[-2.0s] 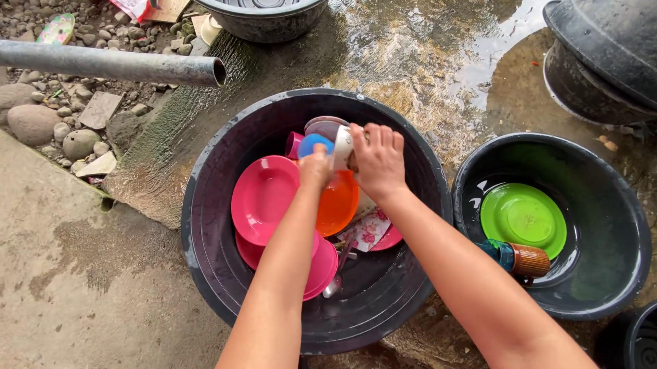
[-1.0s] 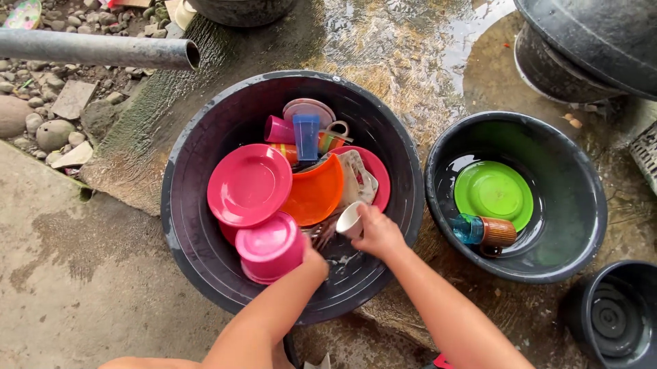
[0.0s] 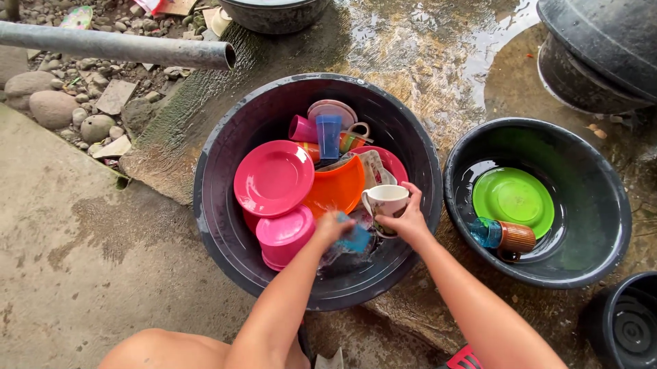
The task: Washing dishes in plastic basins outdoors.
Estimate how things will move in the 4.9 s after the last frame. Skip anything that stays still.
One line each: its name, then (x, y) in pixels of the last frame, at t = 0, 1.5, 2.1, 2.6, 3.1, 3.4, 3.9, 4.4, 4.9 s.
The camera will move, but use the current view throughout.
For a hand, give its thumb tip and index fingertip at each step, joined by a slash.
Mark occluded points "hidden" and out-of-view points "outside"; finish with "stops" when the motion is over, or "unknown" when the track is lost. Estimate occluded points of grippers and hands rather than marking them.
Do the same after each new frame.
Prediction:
white mug with green car print: (387, 208) (384, 206) (384, 213) (386, 220) (392, 224) (385, 215) (388, 202) (391, 188) (386, 192)
light blue plastic cup: (353, 236) (382, 184) (381, 190) (382, 196) (364, 202) hidden hidden hidden hidden
periwinkle translucent plastic cup: (328, 136) hidden (332, 243) (337, 257) (328, 187) (360, 183) (384, 167) (390, 152) (384, 157)
magenta plastic cup: (303, 129) (303, 129) (303, 129) (303, 129) (303, 129) (303, 129) (315, 126) (337, 154) (320, 129)
left hand: (355, 229)/(347, 227) (336, 241)/(344, 247) (338, 271)/(336, 264) (351, 236)/(342, 234) (293, 162)/(305, 182) (346, 152)/(353, 175) (317, 131)/(306, 124) (340, 140)/(331, 141) (334, 138)/(328, 138)
right hand: (377, 217)/(404, 183) (377, 206)/(400, 180) (374, 215)/(398, 185) (377, 219)/(398, 192) (396, 204)/(378, 220) (391, 201)/(373, 209) (394, 194)/(396, 173) (401, 180)/(395, 167) (394, 183)/(390, 172)

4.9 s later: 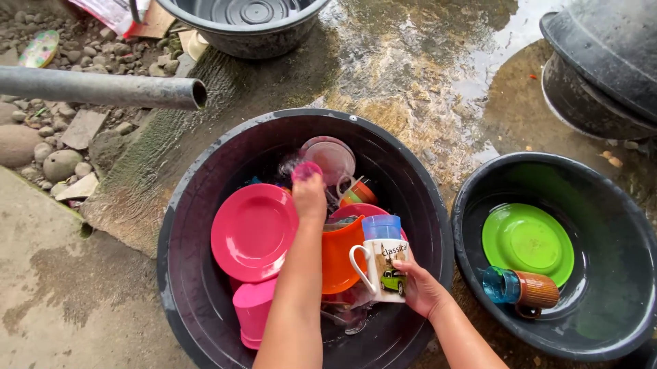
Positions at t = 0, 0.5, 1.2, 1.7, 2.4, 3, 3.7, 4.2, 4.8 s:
white mug with green car print: (387, 270) (389, 276) (400, 279) (395, 285) (391, 279) (395, 278) (395, 277) (391, 277) (391, 270)
periwinkle translucent plastic cup: (382, 228) (381, 234) (386, 236) (385, 241) (383, 236) (387, 234) (387, 232) (382, 233) (382, 227)
magenta plastic cup: (306, 173) (315, 196) (385, 222) (382, 225) (380, 220) (383, 216) (385, 215) (378, 217) (380, 210)
teal translucent plastic cup: hidden (251, 191) (251, 191) (263, 186) (276, 180) (229, 148) (300, 176) (322, 183) (304, 178)
left hand: (322, 183)/(316, 182) (323, 186)/(314, 189) (375, 192)/(382, 204) (263, 192)/(262, 193) (286, 190)/(277, 190) (254, 165)/(245, 167) (287, 178)/(280, 182) (309, 178)/(308, 174) (272, 173)/(263, 182)
right hand: (396, 264)/(390, 237) (395, 269)/(387, 244) (413, 253)/(382, 260) (410, 266)/(385, 266) (410, 261)/(388, 262) (415, 259)/(389, 258) (415, 259)/(389, 259) (410, 257)/(385, 258) (411, 250)/(379, 251)

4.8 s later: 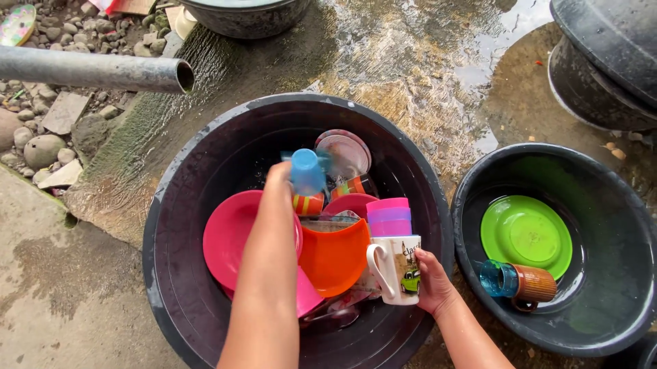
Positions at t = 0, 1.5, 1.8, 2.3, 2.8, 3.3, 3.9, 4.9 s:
white mug with green car print: (396, 270) (411, 301) (505, 264) (501, 255) (501, 233) stops
periwinkle translucent plastic cup: (389, 224) (397, 251) (493, 233) (497, 229) (520, 216) stops
magenta plastic cup: (388, 207) (393, 229) (496, 211) (496, 214) (531, 208) stops
teal translucent plastic cup: (306, 171) (389, 199) (507, 185) (495, 195) (542, 200) stops
teal translucent plastic cup: hidden (398, 196) (519, 184) (497, 192) (546, 198) stops
orange striped mug with blue rim: (308, 204) (308, 204) (308, 204) (323, 207) (302, 187) (296, 193) (328, 195) (539, 257)
orange and green striped mug: (351, 189) (351, 189) (351, 189) (351, 189) (364, 197) (377, 203) (383, 214) (555, 252)
left hand: (273, 164)/(263, 173) (389, 162)/(392, 159) (433, 213)/(437, 192) (325, 206)/(310, 189) (315, 189)/(304, 185) (304, 209)/(299, 202) (325, 195)/(318, 190) (542, 275)/(536, 270)
right hand: (418, 250)/(384, 249) (412, 302)/(420, 235) (477, 273)/(528, 224) (490, 244)/(533, 226) (362, 206)/(383, 198) (366, 211)/(378, 213) (383, 220)/(390, 217) (586, 258)/(571, 247)

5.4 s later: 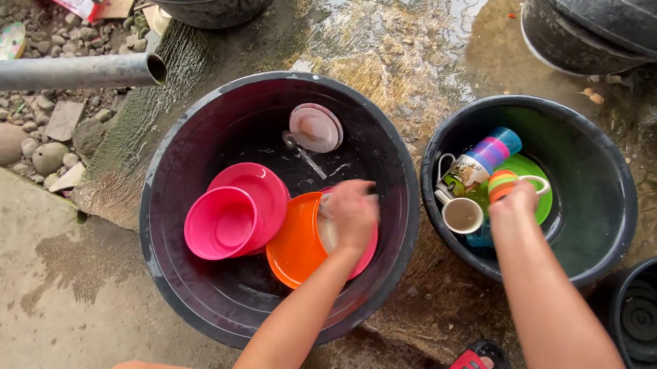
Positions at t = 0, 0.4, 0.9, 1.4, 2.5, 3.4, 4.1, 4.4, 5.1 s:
orange and green striped mug: (505, 188) (534, 189) stops
orange plastic plate: (296, 242) (303, 200) (334, 192) (338, 197) (430, 180) (564, 206) stops
off-white cutting board: (328, 228) (328, 228) (328, 228) (249, 232) (378, 163) (558, 203) stops
square floral plate: (228, 261) (228, 261) (228, 261) (228, 261) (228, 261) (228, 261) (247, 225) (264, 231) (381, 198)
left hand: (381, 202)/(376, 193) (316, 223)/(322, 205) (330, 211)/(326, 199) (312, 230)/(288, 208) (370, 201)/(385, 176) (340, 248)/(347, 227) (278, 250)/(277, 228) (298, 256)/(298, 231) (411, 233)/(403, 204)
right hand: (514, 175)/(515, 176) (340, 210)/(344, 195) (347, 207)/(338, 213) (358, 187)/(367, 177) (440, 152)/(436, 150) (546, 194)/(610, 179) (354, 219)/(368, 211) (365, 207)/(370, 177) (453, 166)/(430, 164)

